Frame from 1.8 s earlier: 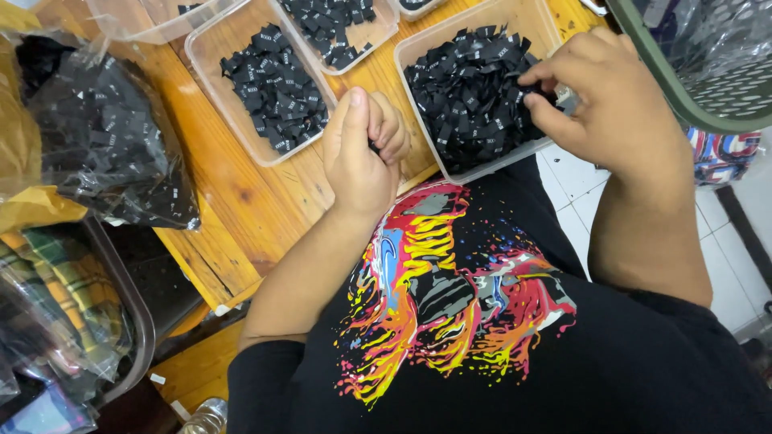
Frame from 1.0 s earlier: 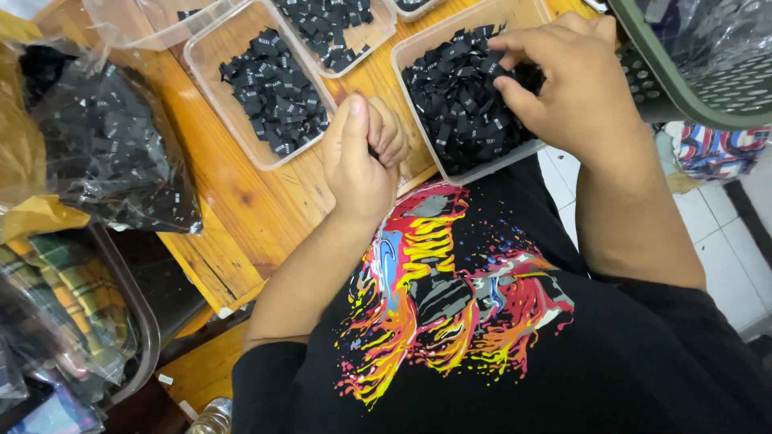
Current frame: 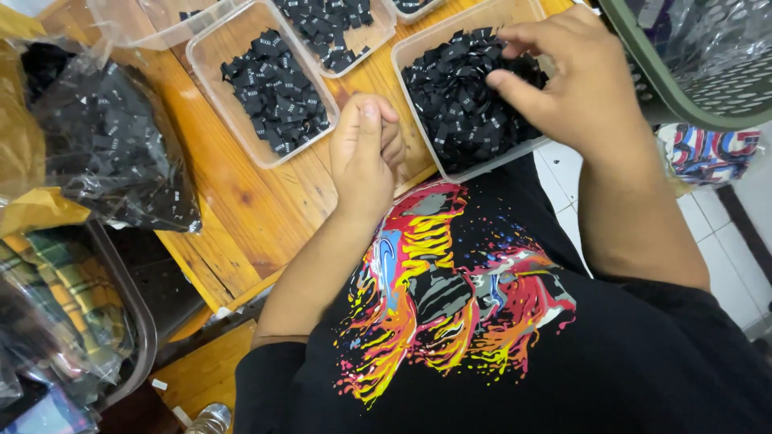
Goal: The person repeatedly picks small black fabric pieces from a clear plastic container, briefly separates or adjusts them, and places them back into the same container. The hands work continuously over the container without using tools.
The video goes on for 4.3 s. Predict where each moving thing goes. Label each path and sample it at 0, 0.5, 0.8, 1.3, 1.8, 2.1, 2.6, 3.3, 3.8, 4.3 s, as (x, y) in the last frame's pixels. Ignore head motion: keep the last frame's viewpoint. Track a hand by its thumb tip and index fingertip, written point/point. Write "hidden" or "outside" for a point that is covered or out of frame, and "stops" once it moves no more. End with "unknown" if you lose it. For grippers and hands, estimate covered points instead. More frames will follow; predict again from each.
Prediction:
small black fabric label: hidden (509, 57) (517, 62) (494, 91) hidden hidden hidden hidden hidden hidden
left hand: (368, 105)/(392, 123) (368, 107)/(392, 125) (370, 107)/(395, 126) (389, 114)/(407, 136) (377, 111)/(398, 130) (376, 111)/(398, 130) (374, 109)/(397, 131) (377, 111)/(396, 133) (375, 111)/(394, 132) (390, 115)/(410, 135)
right hand: (493, 74)/(500, 37) (517, 64)/(513, 49) (513, 71)/(522, 47) (496, 82)/(499, 79) (518, 61)/(517, 38) (482, 119)/(464, 76) (490, 81)/(475, 51) (484, 82)/(475, 65) (440, 117)/(441, 109) (457, 97)/(445, 89)

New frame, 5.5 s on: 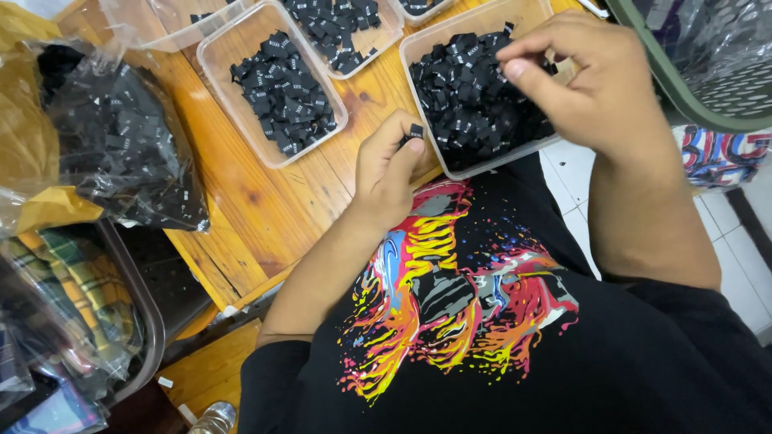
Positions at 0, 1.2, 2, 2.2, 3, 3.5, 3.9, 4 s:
bunch of small black fabric labels: (402, 146) hidden (418, 146) (404, 143) (406, 158) (408, 155) (405, 149) (403, 148)
small black fabric label: (503, 65) (432, 142) hidden hidden hidden hidden hidden hidden
small black fabric label: hidden hidden (477, 54) (481, 47) (451, 146) (392, 133) (384, 136) (380, 135)
left hand: (418, 139)/(423, 156) (442, 146)/(445, 173) (428, 142)/(449, 141) (414, 155)/(429, 148) (458, 150)/(450, 134) (411, 127)/(401, 138) (411, 121)/(400, 117) (405, 120)/(400, 113)
right hand: (510, 61)/(505, 58) (496, 44)/(497, 35) (492, 58)/(486, 53) (490, 46)/(491, 41) (453, 148)/(454, 153) (535, 67)/(532, 55) stops

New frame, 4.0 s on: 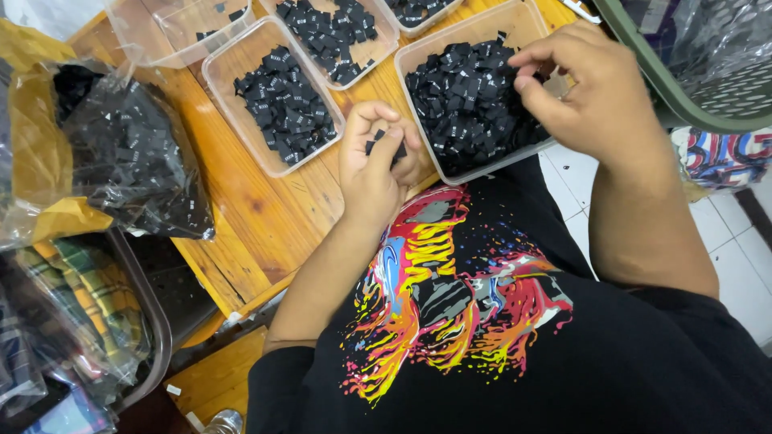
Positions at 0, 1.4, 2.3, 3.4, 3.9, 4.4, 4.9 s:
small black fabric label: hidden hidden (512, 113) (441, 149) (439, 150) (459, 133) (428, 142)
left hand: (400, 127)/(394, 121) (395, 130)/(405, 129) (393, 128)/(404, 131) (433, 143)/(438, 137) (429, 138)/(430, 137) (412, 134)/(401, 150) (416, 142)/(399, 138)
right hand: (523, 74)/(515, 64) (540, 89)/(533, 70) (519, 117)/(520, 113) (444, 154)/(465, 156) (445, 147)/(464, 146) (462, 138)/(487, 125) (443, 147)/(463, 137)

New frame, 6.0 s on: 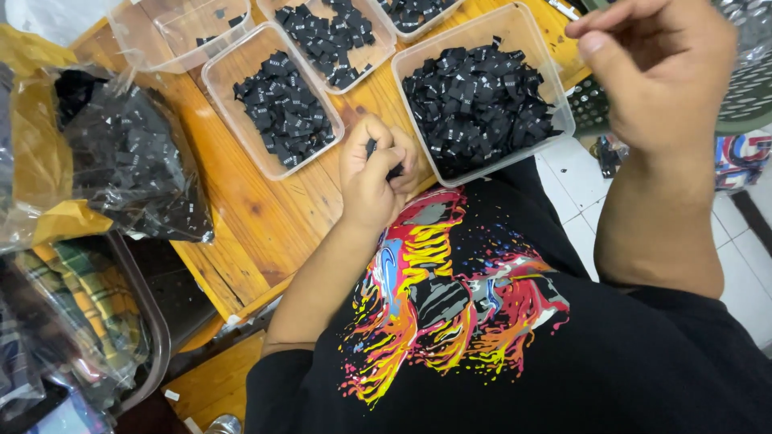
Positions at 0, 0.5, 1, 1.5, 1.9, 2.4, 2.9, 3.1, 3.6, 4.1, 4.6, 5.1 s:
bunch of small black fabric labels: (393, 170) (396, 172) (392, 171) (387, 171) (395, 173) (405, 178) (405, 179) (406, 179) (406, 181) (408, 178) (396, 165) (395, 154)
small black fabric label: (370, 148) (383, 144) (381, 144) (386, 157) hidden hidden hidden hidden hidden hidden hidden hidden
small black fabric label: hidden hidden hidden (527, 87) (462, 127) (424, 159) (423, 160) (424, 161) hidden hidden hidden hidden
small black fabric label: hidden hidden hidden hidden hidden hidden hidden hidden hidden hidden (535, 75) (465, 116)
left hand: (404, 151)/(382, 156) (409, 151)/(406, 148) (404, 156)/(406, 155) (392, 149)/(401, 153) (403, 141)/(401, 163) (416, 145)/(427, 159) (419, 143)/(424, 154) (418, 143)/(428, 154) (414, 143)/(423, 160) (413, 140)/(422, 160) (418, 140)/(436, 151) (417, 140)/(434, 132)
right hand: (586, 32)/(595, 29) (512, 118)/(526, 82) (524, 104)/(535, 84) (532, 90)/(533, 86) (463, 126)/(468, 123) (430, 159)/(417, 167) (432, 161)/(429, 174) (429, 163)/(429, 180) (518, 75)/(520, 69) (533, 83)/(524, 61) (546, 73)/(552, 67) (466, 112)/(471, 111)

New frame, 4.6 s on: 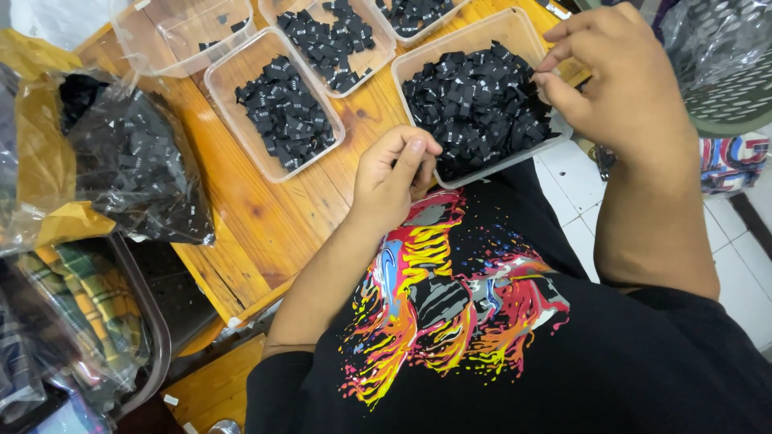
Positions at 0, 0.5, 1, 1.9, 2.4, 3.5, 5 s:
small black fabric label: (534, 77) (466, 117) (443, 132) (447, 134) (436, 141) (408, 134) (402, 142)
left hand: (419, 140)/(437, 151) (418, 141)/(435, 133) (421, 144)/(439, 140) (445, 162)/(433, 130) (430, 146)/(431, 138) (414, 142)/(433, 156) (410, 138)/(432, 148)
right hand: (545, 75)/(551, 69) (467, 113)/(472, 112) (448, 129)/(451, 126) (454, 131)/(456, 119) (439, 139)/(441, 126) (424, 142)/(424, 152) (440, 139)/(441, 139)

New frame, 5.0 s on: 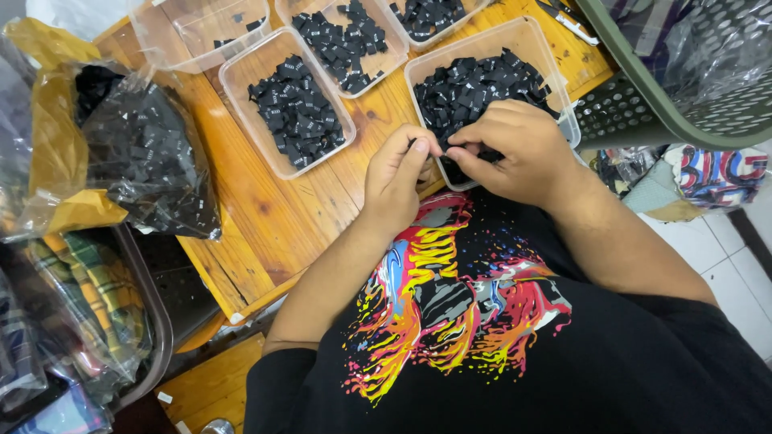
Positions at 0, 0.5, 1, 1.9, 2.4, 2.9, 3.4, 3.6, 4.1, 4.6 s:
bunch of small black fabric labels: (417, 177) (419, 178) (405, 170) (378, 163) (384, 163) (387, 167) (388, 169) (388, 170) (387, 170) (407, 174)
small black fabric label: hidden hidden hidden hidden hidden (507, 57) (526, 41) (527, 32) (525, 25) (458, 122)
left hand: (421, 139)/(441, 150) (415, 140)/(428, 164) (397, 127)/(408, 155) (358, 117)/(379, 153) (359, 119)/(378, 158) (365, 124)/(383, 161) (368, 125)/(385, 161) (371, 125)/(386, 162) (370, 123)/(384, 163) (399, 134)/(416, 159)
right hand: (451, 141)/(451, 141) (474, 128)/(480, 99) (491, 140)/(488, 122) (532, 89)/(530, 75) (564, 65)/(560, 47) (513, 66)/(534, 49) (546, 43)/(536, 22) (536, 40)/(538, 21) (535, 23)/(539, 21) (463, 130)/(461, 111)

